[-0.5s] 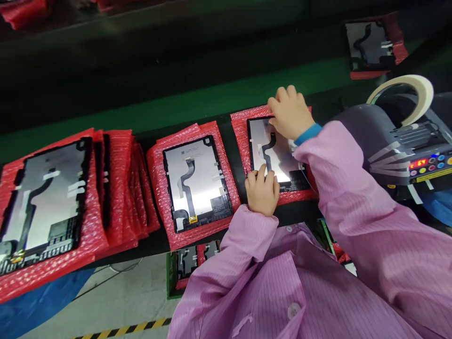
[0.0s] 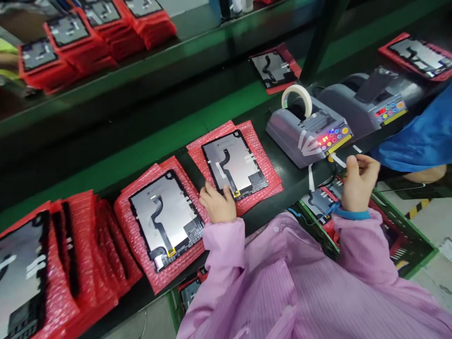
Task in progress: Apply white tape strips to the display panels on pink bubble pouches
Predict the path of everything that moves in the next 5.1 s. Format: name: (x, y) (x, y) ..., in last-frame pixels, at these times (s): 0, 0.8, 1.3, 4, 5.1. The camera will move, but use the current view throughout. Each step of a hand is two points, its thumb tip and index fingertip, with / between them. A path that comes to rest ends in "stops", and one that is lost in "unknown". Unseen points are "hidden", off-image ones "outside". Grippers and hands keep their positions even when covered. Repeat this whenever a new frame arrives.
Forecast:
display panel on pink bubble pouch: (234, 167) (238, 167) (224, 181) (165, 225) (165, 225)
white tape strip: hidden hidden hidden (322, 186) (218, 177)
left hand: (224, 187)/(212, 181) (212, 178)/(212, 180) (200, 191)/(192, 186) (233, 198)/(221, 189) (233, 197)/(229, 184)
right hand: (352, 160)/(358, 160) (264, 183)/(265, 181) (263, 194)/(261, 187) (327, 180)/(326, 184) (212, 175)/(219, 173)

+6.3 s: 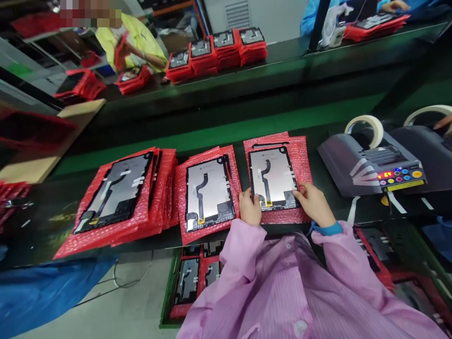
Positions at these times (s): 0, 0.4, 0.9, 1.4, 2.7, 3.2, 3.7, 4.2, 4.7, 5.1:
display panel on pink bubble pouch: (273, 178) (276, 182) (227, 161) hidden hidden hidden hidden hidden hidden hidden
white tape strip: hidden hidden hidden (409, 206) (262, 172) (262, 174) (263, 172) (263, 169) (261, 170) (267, 168)
left hand: (256, 194)/(253, 187) (266, 188)/(262, 191) (194, 205)/(189, 195) (279, 198)/(276, 188) (273, 189)/(272, 179) (274, 189)/(270, 175) (273, 190)/(268, 176) (256, 186)/(248, 176) (257, 185)/(255, 182) (261, 180)/(259, 177)
right hand: (295, 192)/(296, 187) (300, 194)/(299, 187) (299, 229)/(290, 223) (433, 215)/(409, 217) (260, 167)/(262, 166) (259, 168)/(262, 167) (262, 174)/(261, 166) (289, 148)/(289, 146) (295, 188)/(293, 188) (297, 191)/(299, 190)

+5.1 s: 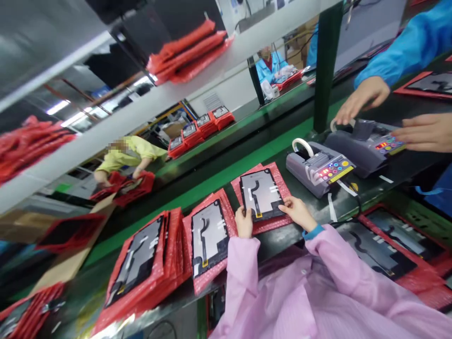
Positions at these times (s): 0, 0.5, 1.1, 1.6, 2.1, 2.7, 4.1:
display panel on pink bubble pouch: (262, 195) (267, 195) (206, 227) (211, 234) (211, 234) (211, 234) (213, 231)
white tape strip: (250, 196) (253, 197) (188, 236) hidden hidden hidden hidden
white tape strip: hidden hidden hidden (326, 200) (302, 197) (248, 201) (247, 201)
left hand: (248, 207)/(248, 205) (257, 204)/(256, 203) (197, 243)/(189, 234) (258, 221)/(256, 211) (261, 213)/(256, 206) (260, 211)/(256, 205) (193, 264)/(191, 259)
right hand: (279, 206)/(281, 204) (279, 201)/(285, 190) (223, 231)/(222, 212) (323, 206)/(331, 207) (310, 186)/(308, 192) (245, 193)/(249, 195) (231, 225)/(235, 219)

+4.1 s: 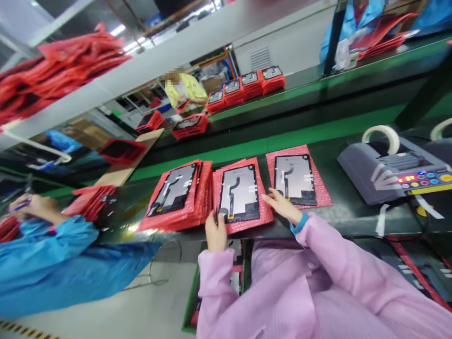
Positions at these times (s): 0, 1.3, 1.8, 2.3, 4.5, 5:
display panel on pink bubble pouch: (239, 194) (242, 200) (244, 190) (306, 223) (287, 181) (286, 182)
right hand: (262, 196)/(264, 192) (254, 199)/(259, 201) (247, 215)/(254, 213) (324, 241)/(321, 236) (311, 200)/(321, 184) (310, 206)/(318, 184)

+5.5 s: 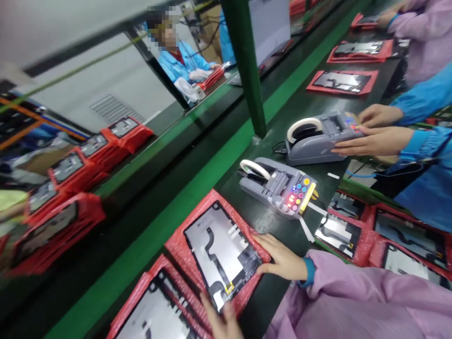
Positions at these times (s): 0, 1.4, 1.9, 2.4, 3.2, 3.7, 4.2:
display panel on pink bubble pouch: (222, 254) (222, 239) (222, 238) (217, 239) (222, 245) (220, 244) hidden
right hand: (257, 280)/(248, 235) (245, 236)/(246, 235) (305, 269)/(295, 251) (379, 268)/(373, 273) (256, 248)/(257, 228) (254, 272)/(247, 237) (332, 296)/(312, 284)

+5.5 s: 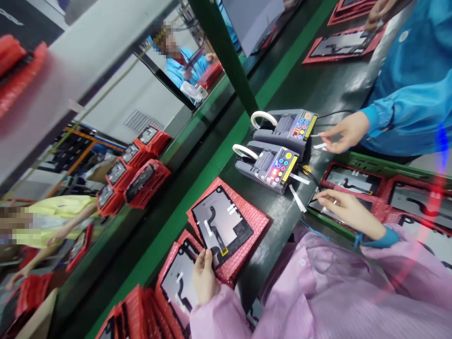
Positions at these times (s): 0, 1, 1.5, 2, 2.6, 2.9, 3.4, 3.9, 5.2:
display panel on pink bubble pouch: (222, 226) (226, 228) (225, 227) (225, 227) (225, 227) (224, 228) (179, 280) (179, 292) (173, 283)
white tape strip: (299, 179) (233, 208) (206, 220) (207, 220) (205, 222) (205, 223) (161, 270) hidden (166, 275)
white tape strip: hidden hidden hidden hidden hidden hidden (271, 205) (335, 148) (207, 209)
left hand: (208, 249)/(207, 248) (219, 257)/(210, 253) (221, 230)/(214, 221) (219, 231)/(214, 222) (209, 238)/(206, 231) (210, 251)/(210, 244) (162, 307)/(163, 304) (191, 280)/(191, 271) (216, 225)/(218, 210)

